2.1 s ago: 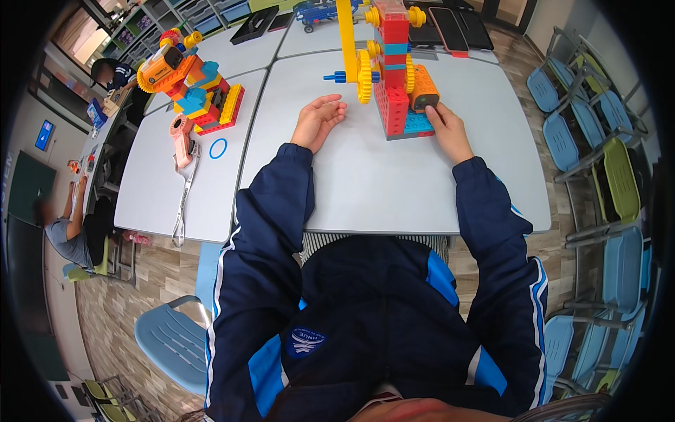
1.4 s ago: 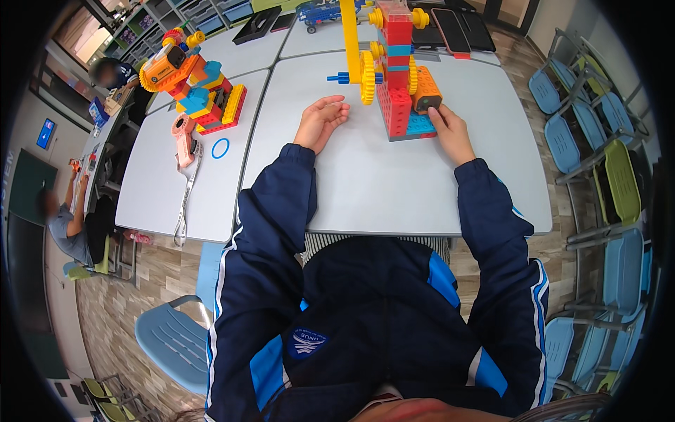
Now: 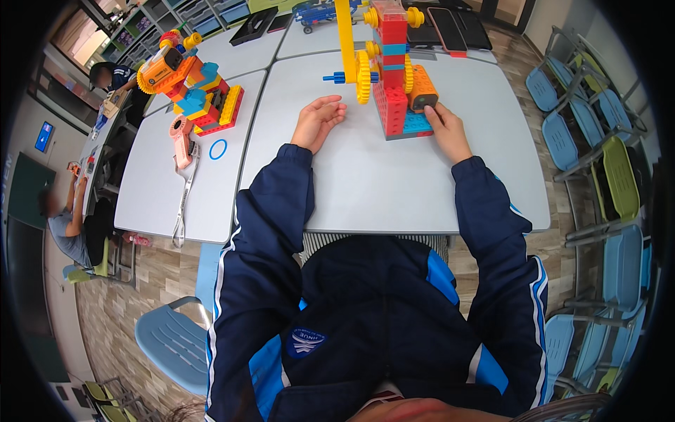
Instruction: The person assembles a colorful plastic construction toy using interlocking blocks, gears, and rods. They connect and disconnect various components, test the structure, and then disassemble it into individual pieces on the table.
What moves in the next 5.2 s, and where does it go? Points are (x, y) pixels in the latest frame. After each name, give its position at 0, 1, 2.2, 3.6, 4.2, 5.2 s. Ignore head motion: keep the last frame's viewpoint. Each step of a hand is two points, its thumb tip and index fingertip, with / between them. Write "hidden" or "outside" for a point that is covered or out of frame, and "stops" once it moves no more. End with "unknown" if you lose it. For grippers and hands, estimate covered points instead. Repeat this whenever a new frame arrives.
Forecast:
red and blue block tower with orange motor: (395, 74) (378, 79) (394, 78) stops
right hand: (426, 108)/(424, 105) (433, 107)/(432, 101) (429, 105)/(422, 113) (427, 118)/(422, 98) (428, 116)/(422, 99) (420, 120)/(422, 95)

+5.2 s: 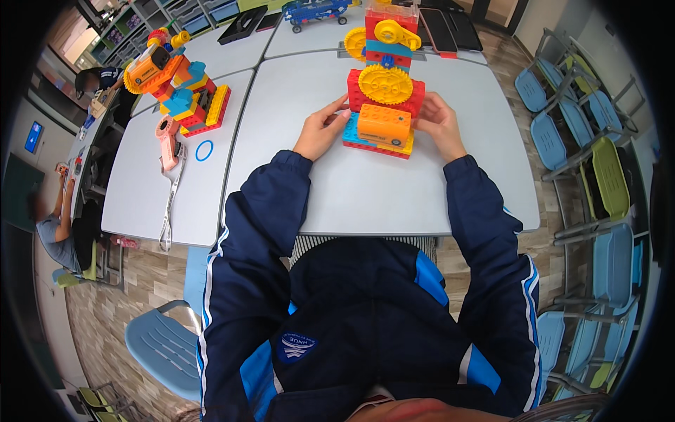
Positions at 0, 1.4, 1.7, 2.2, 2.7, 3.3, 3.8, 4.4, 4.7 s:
red and blue block tower with orange motor: (386, 80) (395, 98) (394, 97) (393, 98) (395, 104) (393, 109) (395, 113) stops
left hand: (350, 113)/(347, 95) (331, 100)/(347, 107) (330, 99)/(345, 104) (337, 110)/(349, 88) (366, 148)/(352, 95) (361, 153)/(354, 101) stops
right hand: (409, 121)/(412, 95) (390, 155)/(402, 143) (393, 148)/(404, 142) (411, 121)/(406, 127) (436, 98)/(447, 81) (491, 6)/outside (481, 16)/outside stops

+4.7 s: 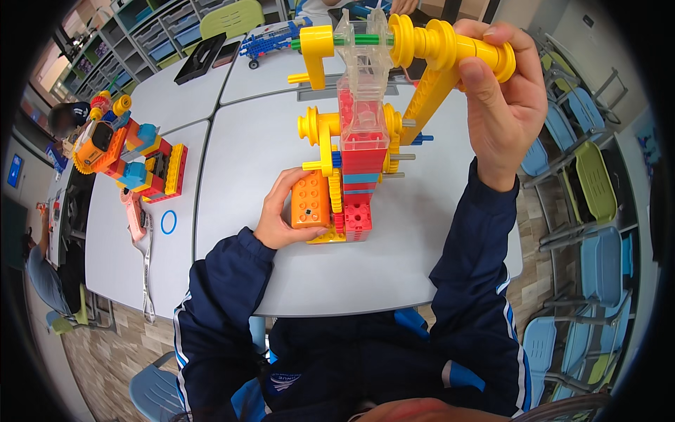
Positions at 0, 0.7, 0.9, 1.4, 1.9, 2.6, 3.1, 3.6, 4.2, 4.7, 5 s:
red and blue block tower with orange motor: (361, 177) (358, 176) (360, 176) (362, 178) (362, 177) (358, 177) (354, 178) (356, 177) (355, 178) (347, 177) (344, 175)
yellow pulley wheel: (505, 62) (496, 60) (502, 63) (500, 63) (498, 55) (526, 50) hidden hidden hidden hidden hidden
smartphone in pink case: hidden hidden hidden hidden hidden hidden hidden (412, 77) (436, 110) (422, 83) (455, 93)
left hand: (324, 229)/(311, 173) (278, 187)/(246, 109) (295, 137)/(238, 5) (388, 109)/(361, 16) (377, 103)/(350, 12) (365, 96)/(339, 12) (366, 98)/(338, 9) (388, 107)/(353, 5) (408, 109)/(369, 1) (393, 102)/(359, 3) (409, 112)/outside
right hand: (475, 70)/(488, 35) (464, 64)/(480, 34) (463, 69)/(486, 34) (461, 80)/(475, 28) (489, 68)/(478, 30) (540, 58)/(517, 19) (391, 126)/(385, 110) (405, 109)/(399, 96) (485, 62)/(464, 26) (420, 113)/(439, 96) (448, 107)/(473, 92)

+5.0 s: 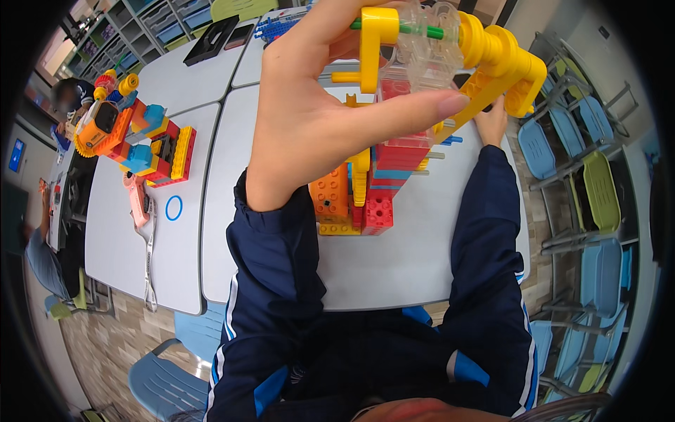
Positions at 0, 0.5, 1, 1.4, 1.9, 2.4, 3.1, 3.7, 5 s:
yellow crank piece: (526, 87) (526, 87) (526, 86) (531, 74) (581, 94) hidden hidden hidden hidden
yellow beam with large gear and blue pin: (471, 99) (471, 99) (471, 99) (471, 99) (471, 99) (471, 99) (471, 99) (476, 98) (434, 163)
smartphone in pink case: (472, 91) (486, 103) (490, 119) stops
left hand: (459, 114)/outside (443, 106)/outside (460, 104)/outside (463, 103)/outside (452, 103)/outside (452, 91)/outside (457, 102)/outside (465, 107)/outside (437, 94)/outside
right hand: (465, 104)/(491, 91) (472, 105)/(498, 97) (548, 81)/(529, 38) (535, 76)/(533, 43) (589, 86)/(580, 61) (413, 104)/(410, 89) (400, 106)/(396, 95) (519, 77)/(528, 33) (415, 102)/(423, 96)

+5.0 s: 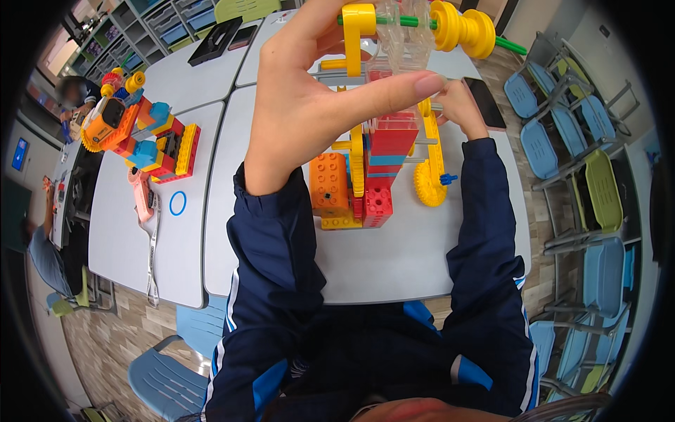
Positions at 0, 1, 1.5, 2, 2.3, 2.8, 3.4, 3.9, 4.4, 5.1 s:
red and blue block tower with orange motor: (384, 161) (386, 160) (389, 160) (369, 163) (314, 157) (305, 156) (307, 152) (255, 131) stops
green axle rod: (430, 24) (430, 24) (437, 24) (422, 28) (470, 23) (433, 62) (426, 64) (473, 59) (475, 55) (423, 124)
yellow crank piece: (354, 37) (354, 37) (354, 37) (329, 44) (228, 57) (244, 78) (207, 150) (177, 255) hidden hidden
yellow pulley wheel: (445, 26) (445, 26) (453, 27) (431, 31) (489, 30) (445, 62) (437, 64) (483, 61) (483, 57) (430, 121)
yellow pulley wheel: (478, 35) (478, 35) (481, 36) (466, 35) (518, 38) (473, 62) (464, 66) (508, 68) (504, 62) (450, 115)
left hand: (429, 83)/outside (439, 87)/outside (439, 85)/outside (397, 91)/outside (299, 75)/outside (288, 85)/outside (291, 61)/outside (73, 301)/(102, 239) (449, 148)/(434, 141) (420, 152)/(421, 132)
right hand: (416, 100)/(423, 95) (421, 102)/(426, 90) (460, 62)/outside (455, 47)/outside (509, 41)/(504, 7) (458, 79)/(456, 35) (448, 86)/(448, 38) (494, 77)/(496, 38) (500, 69)/(491, 39) (441, 132)/(432, 95)

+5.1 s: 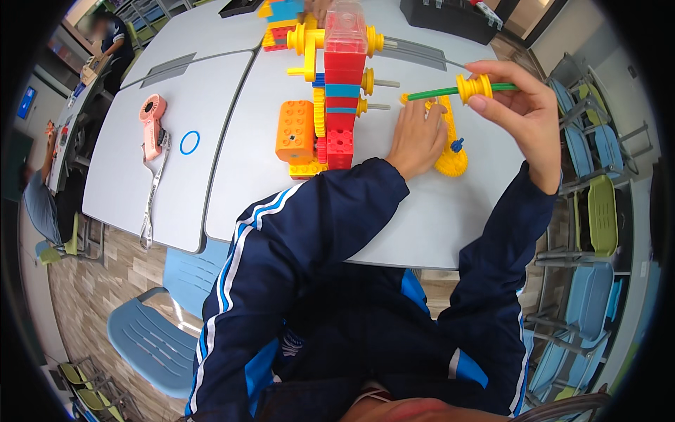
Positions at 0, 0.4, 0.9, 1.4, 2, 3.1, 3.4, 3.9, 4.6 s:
green axle rod: (458, 91) (457, 115) (435, 140) (408, 172) (382, 196) (426, 197) (390, 194) (389, 206) (384, 207)
yellow pulley wheel: (465, 90) (465, 116) (442, 144) (398, 171) (381, 194) (366, 175) (389, 149) (406, 145) (406, 145)
yellow pulley wheel: (483, 88) (481, 120) (456, 151) (410, 174) (391, 200) (450, 206) (415, 208) (411, 220) (395, 210)
left hand: (441, 128)/(445, 109) (437, 134)/(449, 117) (428, 123)/(443, 115) (388, 161)/(404, 152) (377, 208)/(384, 188) (363, 185)/(367, 175) (384, 170)/(402, 154) (374, 202)/(386, 196) (366, 198)/(370, 198)
right hand: (474, 101)/(470, 68) (468, 130)/(474, 102) (441, 154)/(455, 134) (399, 192)/(405, 164) (387, 210)/(391, 194) (440, 210)/(452, 198) (401, 211)/(409, 204) (397, 225)/(406, 216) (408, 242)/(384, 210)

